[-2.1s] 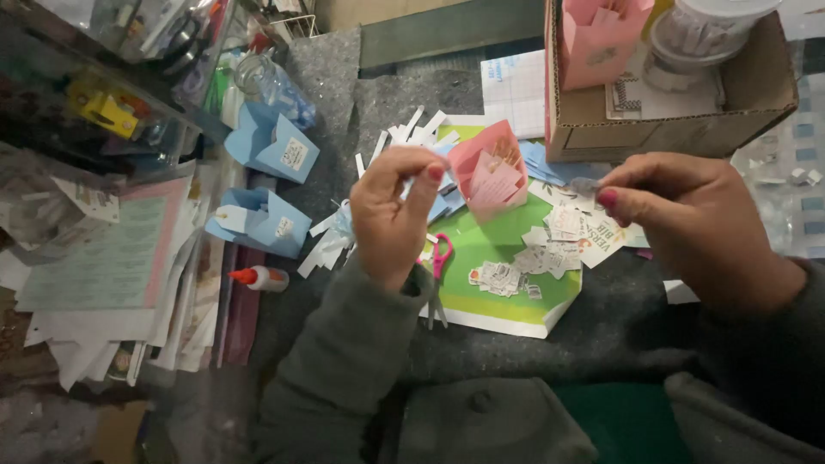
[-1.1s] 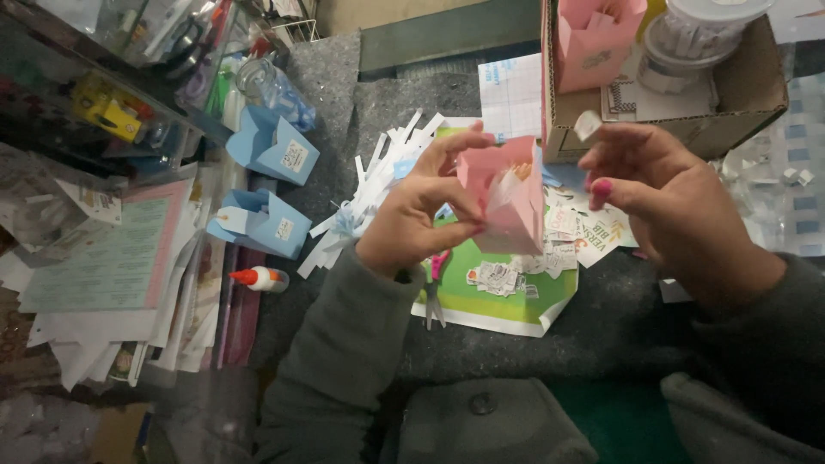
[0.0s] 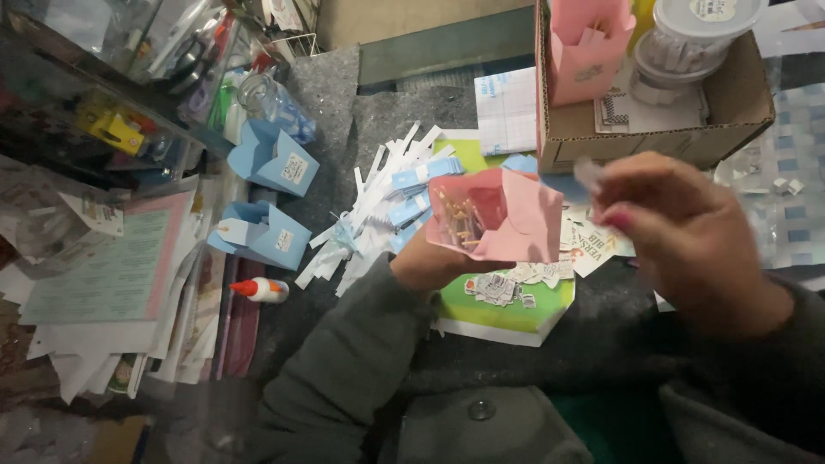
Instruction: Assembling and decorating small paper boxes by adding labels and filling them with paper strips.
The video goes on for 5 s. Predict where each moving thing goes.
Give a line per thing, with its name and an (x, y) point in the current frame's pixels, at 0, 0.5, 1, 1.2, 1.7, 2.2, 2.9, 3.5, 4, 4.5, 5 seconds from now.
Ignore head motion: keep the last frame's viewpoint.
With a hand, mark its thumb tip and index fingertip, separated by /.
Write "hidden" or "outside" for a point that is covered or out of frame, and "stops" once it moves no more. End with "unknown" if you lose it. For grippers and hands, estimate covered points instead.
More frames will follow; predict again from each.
pink paper box filled with tags: (498, 217) (507, 238) (514, 240) (519, 240) (529, 241) (532, 220) (567, 237) (568, 241) (569, 246) (566, 241) (563, 235)
small white printed label: (588, 173) (562, 238) (562, 240) (561, 238) hidden hidden hidden hidden hidden hidden hidden
left hand: (516, 258)/(527, 191) (528, 268)/(512, 197) (530, 296)/(516, 205) (536, 306)/(521, 203) (547, 296)/(528, 204) (541, 251)/(508, 184) (543, 252)/(526, 208) (532, 288)/(536, 182) (534, 278)/(544, 196) (531, 270)/(541, 205) (519, 283)/(528, 185)
right hand: (612, 216)/(605, 197) (582, 233)/(575, 243) (576, 234)/(568, 243) (576, 233)/(570, 241) (572, 240)/(569, 245) (596, 238)/(585, 189) (597, 228)/(585, 211) (600, 226)/(600, 209) (598, 231)/(598, 223) (592, 225)/(599, 222) (584, 224)/(586, 212)

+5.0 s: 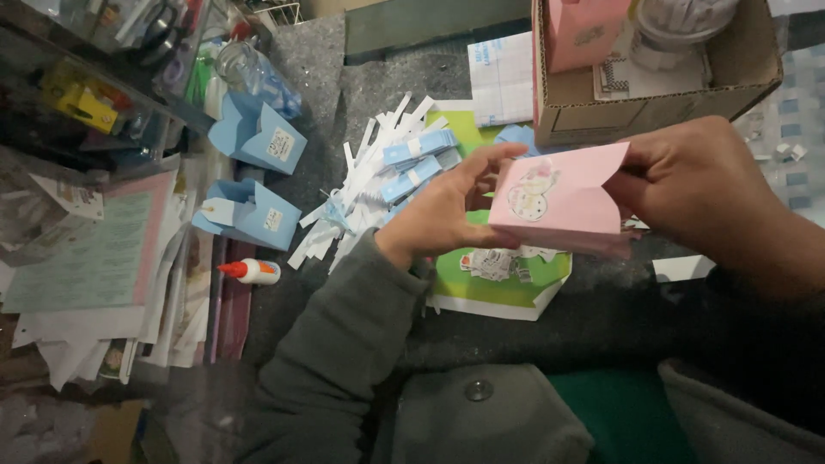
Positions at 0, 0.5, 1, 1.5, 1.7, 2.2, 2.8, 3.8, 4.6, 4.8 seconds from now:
pink paper box filled with tags: (562, 200) (511, 131) (496, 121) (503, 125) (503, 122) (517, 127) (515, 133) (498, 158) (488, 160) (488, 160)
left hand: (517, 251)/(525, 149) (482, 200)/(474, 125) (477, 190)/(462, 119) (485, 194)/(473, 127) (486, 190)/(472, 126) (501, 195)/(486, 134) (500, 198)/(491, 147) (484, 212)/(443, 141) (458, 240)/(448, 237) (459, 248)/(459, 245)
right hand: (585, 188)/(586, 176) (626, 113)/(632, 86) (554, 231)/(559, 217) (533, 244)/(539, 231) (522, 251)/(522, 239) (514, 252)/(501, 241) (528, 260)/(520, 249) (555, 200)/(548, 188) (542, 214)/(539, 202) (540, 217)/(532, 207)

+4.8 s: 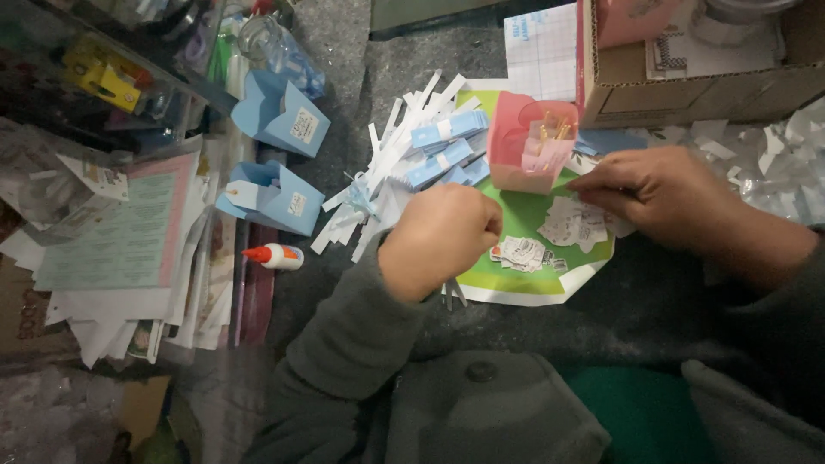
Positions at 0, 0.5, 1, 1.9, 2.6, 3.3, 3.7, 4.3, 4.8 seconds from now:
left hand: (493, 237)/(493, 235) (505, 257)/(510, 237) (545, 244)/(539, 225) (564, 240)/(565, 249) (566, 226)/(569, 239) (563, 227)/(572, 235) stops
right hand: (582, 207)/(573, 195) (581, 211)/(581, 197) (583, 226)/(578, 209) (591, 250)/(573, 232) (592, 250)/(574, 221) (593, 242)/(579, 225) (593, 240)/(579, 221) (595, 242)/(581, 223) (596, 242)/(583, 228)

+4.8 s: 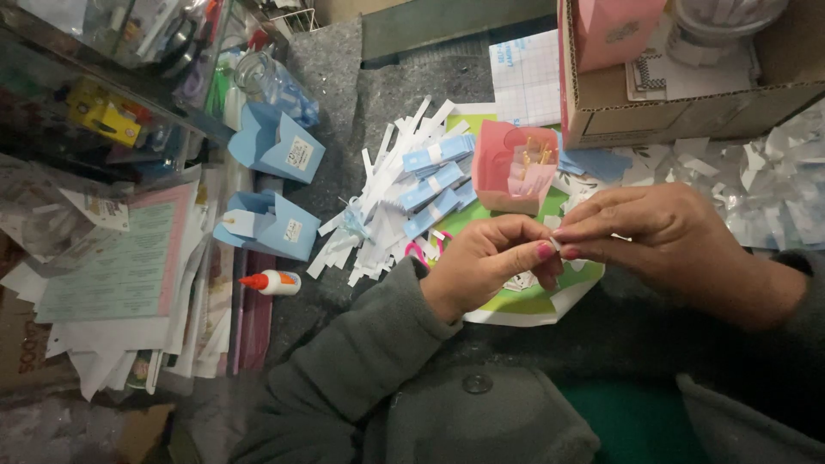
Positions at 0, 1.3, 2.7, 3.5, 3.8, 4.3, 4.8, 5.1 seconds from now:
left hand: (543, 249)/(556, 253) (539, 245)/(553, 248) (551, 254)/(558, 253) (549, 252)/(558, 251) (552, 254)/(559, 251) (552, 269)/(561, 255) (542, 249)/(547, 239) (522, 242)/(524, 231)
right hand: (577, 259)/(564, 246) (571, 254)/(554, 237) (566, 244)/(570, 256) (562, 251)/(566, 251) (576, 251)/(582, 251) (564, 251)/(559, 255) (605, 210)/(603, 187) (582, 249)/(576, 224)

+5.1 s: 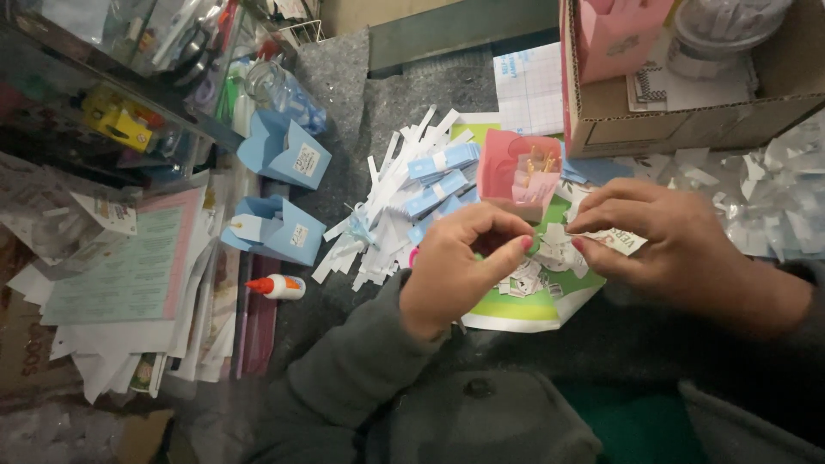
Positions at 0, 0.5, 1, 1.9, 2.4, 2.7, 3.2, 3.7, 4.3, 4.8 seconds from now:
left hand: (525, 248)/(528, 238) (506, 235)/(503, 222) (505, 227)/(502, 211) (505, 228)/(508, 209) (505, 224)/(503, 209) (505, 227)/(500, 215) (505, 228)/(495, 220) (490, 219)/(491, 205) (488, 209)/(480, 178) (495, 218)/(489, 179)
right hand: (584, 256)/(578, 232) (580, 251)/(579, 232) (534, 237)/(522, 177) (518, 215)/(500, 168) (512, 213)/(500, 175) (511, 212)/(496, 167) (514, 235)/(481, 171) (508, 214)/(491, 164) (503, 216)/(499, 177) (506, 214)/(496, 168)

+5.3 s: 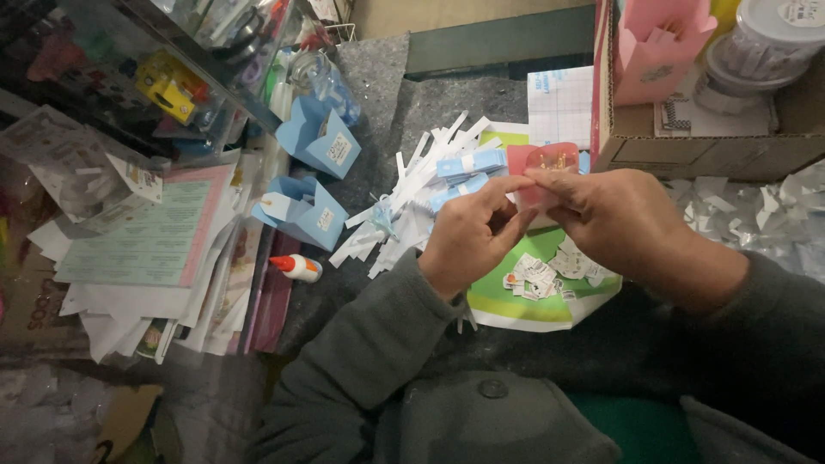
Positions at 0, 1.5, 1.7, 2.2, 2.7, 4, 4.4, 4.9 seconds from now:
pink paper box filled with tags: (543, 180) (559, 179) (561, 181) (561, 195) (551, 201) (531, 204) (531, 204) (545, 201)
left hand: (532, 216)/(530, 179) (493, 184)/(490, 173) (500, 185)/(503, 162) (535, 247)/(521, 150) (538, 237)/(515, 148) (364, 203)/(346, 183) (512, 238)/(491, 131) (534, 256)/(494, 137)
right hand: (550, 212)/(535, 175) (566, 214)/(536, 154) (585, 191)/(558, 129) (648, 162)/(625, 95) (672, 169)/(666, 114) (604, 240)/(631, 227) (598, 220)/(614, 174) (579, 245)/(592, 236)

